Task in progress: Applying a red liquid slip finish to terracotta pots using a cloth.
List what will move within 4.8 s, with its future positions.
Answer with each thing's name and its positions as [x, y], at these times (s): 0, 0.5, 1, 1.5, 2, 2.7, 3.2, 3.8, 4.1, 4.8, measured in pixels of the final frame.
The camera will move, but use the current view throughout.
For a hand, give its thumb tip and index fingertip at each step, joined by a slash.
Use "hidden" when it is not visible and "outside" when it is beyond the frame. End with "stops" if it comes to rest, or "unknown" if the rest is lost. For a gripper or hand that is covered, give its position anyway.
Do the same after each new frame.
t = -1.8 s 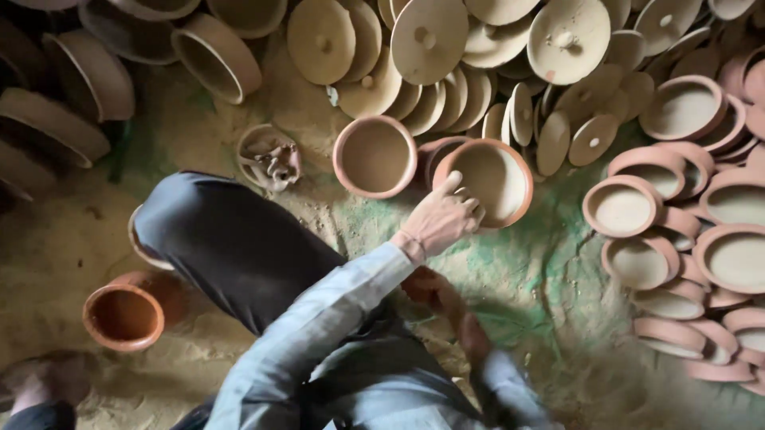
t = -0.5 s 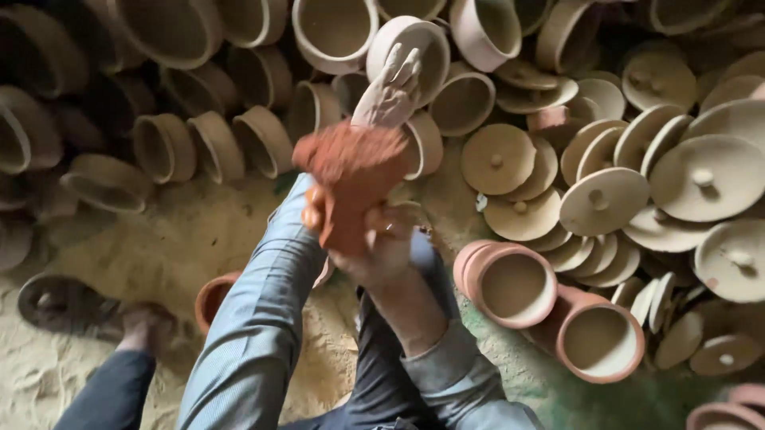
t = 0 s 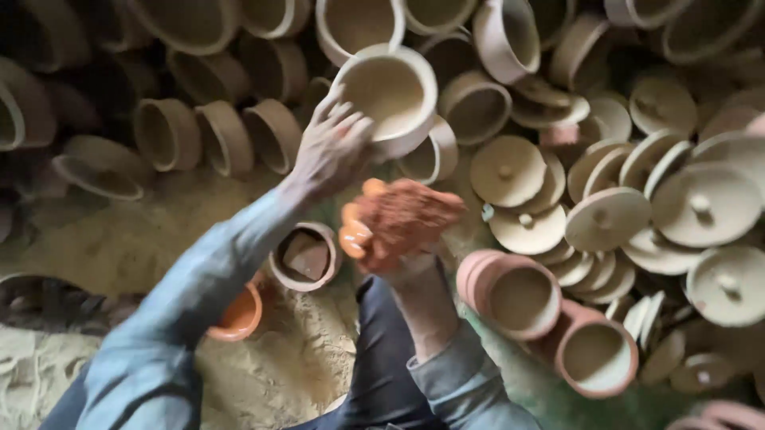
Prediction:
red slip-soaked cloth: [404, 221] [409, 145] [365, 186] [359, 195] [281, 210] [249, 324] [272, 283] [234, 320] [227, 329] [240, 300]
shallow terracotta pot with embossed mark: [384, 99] [225, 283] outside outside outside [262, 403] [287, 390] [298, 375] [303, 374] [288, 387]
left hand: [367, 154]/[365, 137] [165, 297]/[189, 271] outside outside outside [262, 390]/[275, 390] [265, 383]/[286, 371] [278, 368]/[299, 357] [285, 364]/[309, 364] [255, 379]/[283, 371]
right hand: [426, 228]/[395, 203] [413, 163]/[397, 144] [373, 205]/[369, 170] [367, 203]/[352, 174] [293, 239]/[277, 203] [248, 329]/[228, 314] [277, 292]/[271, 285] [251, 317]/[220, 323] [237, 325]/[226, 333] [248, 306]/[232, 298]

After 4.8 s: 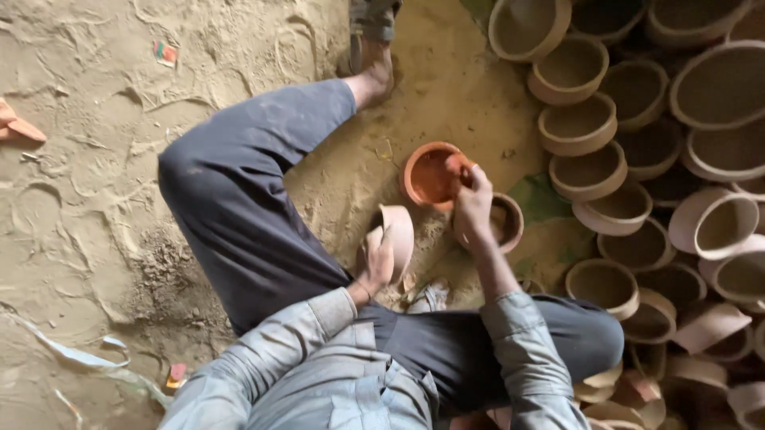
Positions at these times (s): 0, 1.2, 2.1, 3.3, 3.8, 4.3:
red slip-soaked cloth: [457, 168] [450, 217] [478, 210] [492, 186] [486, 177] [453, 224]
shallow terracotta pot with embossed mark: [391, 244] [418, 171] [434, 192] [437, 211] [437, 209] [420, 206]
left hand: [391, 211]/[394, 229] [370, 149]/[401, 144] [395, 162]/[424, 152] [417, 182]/[444, 168] [418, 199]/[432, 201] [401, 167]/[435, 174]
right hand: [453, 178]/[455, 159] [443, 234]/[428, 225] [474, 225]/[462, 202] [485, 193]/[494, 169] [468, 192]/[469, 180] [449, 240]/[448, 225]

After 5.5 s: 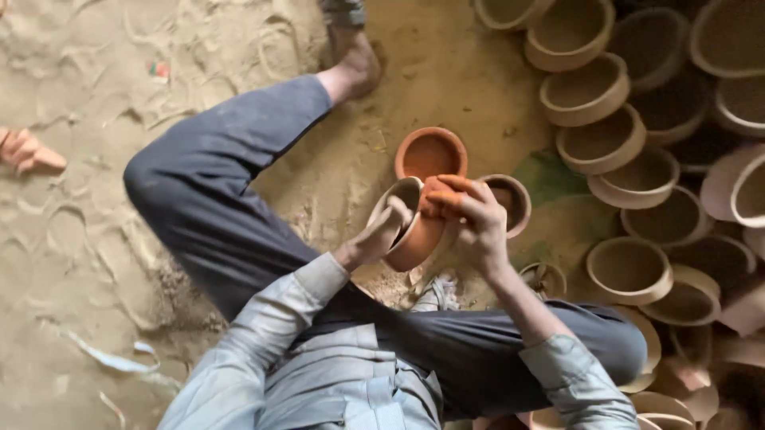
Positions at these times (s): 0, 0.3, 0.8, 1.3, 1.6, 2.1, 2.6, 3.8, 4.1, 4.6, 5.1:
red slip-soaked cloth: [436, 197] [412, 258] [430, 243] [432, 237] [424, 241] [413, 249] [411, 249] [447, 216] [466, 189] [418, 261] [457, 200]
shallow terracotta pot with embossed mark: [409, 223] [409, 233] [407, 238] [406, 233] [403, 232] [403, 238] [403, 241] [406, 225] [408, 224] [390, 204] [410, 229]
left hand: [377, 170]/[419, 212] [386, 176]/[434, 217] [394, 177]/[431, 219] [396, 176]/[425, 226] [377, 171]/[418, 218] [383, 174]/[414, 218] [390, 180]/[430, 237] [387, 170]/[438, 206] [387, 167]/[447, 198] [352, 153]/[411, 174] [405, 227]/[416, 246]
right hand: [447, 213]/[431, 201] [420, 276]/[394, 263] [420, 269]/[402, 257] [423, 259]/[407, 247] [427, 243]/[415, 233] [422, 254]/[403, 249] [422, 261]/[405, 250] [443, 231]/[431, 221] [466, 193]/[469, 164] [427, 290]/[406, 276] [468, 215]/[447, 202]

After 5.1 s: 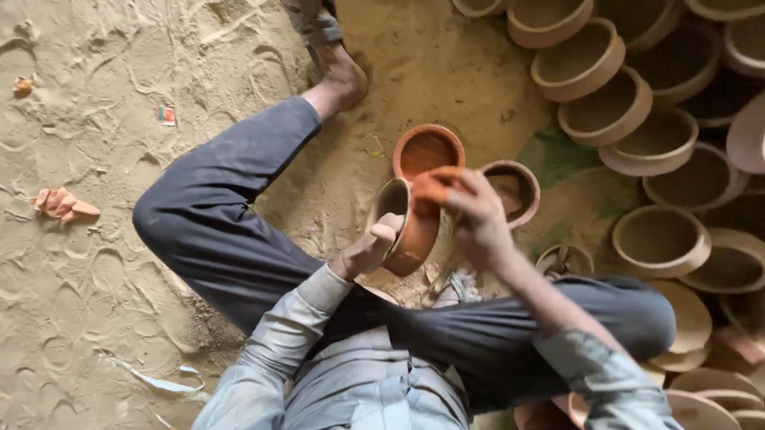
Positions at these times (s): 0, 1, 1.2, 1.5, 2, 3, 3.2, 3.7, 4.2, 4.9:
red slip-soaked cloth: [429, 191] [436, 204] [445, 231] [517, 180] [604, 166] [509, 239] [546, 188] [508, 220] [542, 181] [477, 213]
shallow terracotta pot with embossed mark: [406, 227] [406, 239] [402, 260] [408, 244] [494, 198] [500, 194] stops
left hand: [390, 226]/[410, 243] [383, 217]/[405, 246] [371, 231]/[410, 257] [420, 224]/[417, 239] [523, 258]/[520, 219] [496, 258]/[497, 229] [480, 268]/[464, 256] [458, 283]/[442, 264] [455, 285]/[441, 265] [448, 281]/[435, 261]
right hand: [444, 204]/[417, 195] [437, 211]/[426, 198] [435, 228]/[422, 219] [526, 175]/[519, 154] [627, 171]/[624, 150] [519, 253]/[508, 231] [541, 203]/[554, 180] [513, 231]/[497, 226] [532, 198]/[519, 180] [487, 231]/[475, 223]

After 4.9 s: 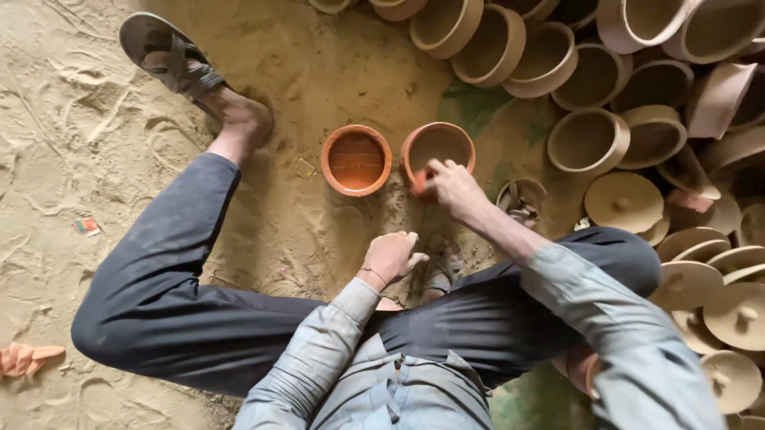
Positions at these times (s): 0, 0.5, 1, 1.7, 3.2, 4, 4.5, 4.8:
red slip-soaked cloth: [422, 182] [411, 162] [419, 143] [497, 179] [622, 173] [644, 172] [616, 156] [541, 153]
shallow terracotta pot with embossed mark: [438, 158] [380, 171] [370, 164] [491, 221] [559, 253] [559, 253] hidden hidden
shallow pale terracotta pot: [588, 141] [588, 141] [588, 141] [588, 141] [588, 141] [467, 181] [474, 282] [385, 272]
left hand: [428, 258]/[407, 246] [398, 205]/[393, 205] [341, 174]/[339, 166] [238, 187]/[236, 175] [293, 156]/[287, 149] [453, 182]/[480, 172] [393, 332]/[437, 311] [391, 373]/[380, 351]
right hand: [439, 194]/[425, 192] [410, 190]/[403, 160] [417, 173]/[416, 137] [470, 227]/[507, 184] [589, 210]/[638, 177] [576, 195]/[614, 160] [613, 164]/[622, 132] [545, 184]/[558, 134]

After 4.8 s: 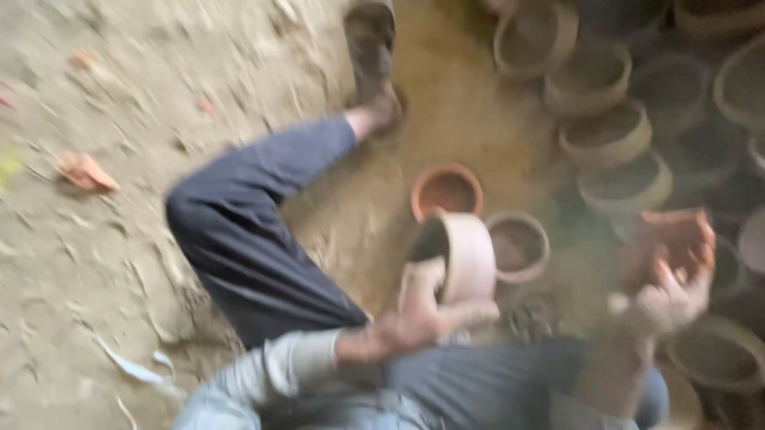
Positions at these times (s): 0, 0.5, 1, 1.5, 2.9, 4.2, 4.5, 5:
red slip-soaked cloth: [672, 245] [610, 226] [487, 209] [481, 201] [458, 189] [468, 190] [461, 201] [445, 245]
shallow pale terracotta pot: [452, 260] [434, 253] [403, 234] [411, 221] [417, 227] [420, 236] [410, 233] [444, 229]
left hand: [486, 300]/[473, 286] [436, 272]/[431, 272] [369, 200]/[406, 201] [354, 196]/[391, 192] [406, 268]/[406, 268] [417, 267]/[409, 255] [390, 203]/[411, 206] [413, 206]/[438, 205]
right hand: [655, 271]/[699, 238] [611, 234]/[628, 209] [500, 207]/[501, 185] [481, 207]/[488, 175] [457, 196]/[449, 175] [469, 192]/[469, 176] [461, 201]/[460, 179] [432, 254]/[429, 242]

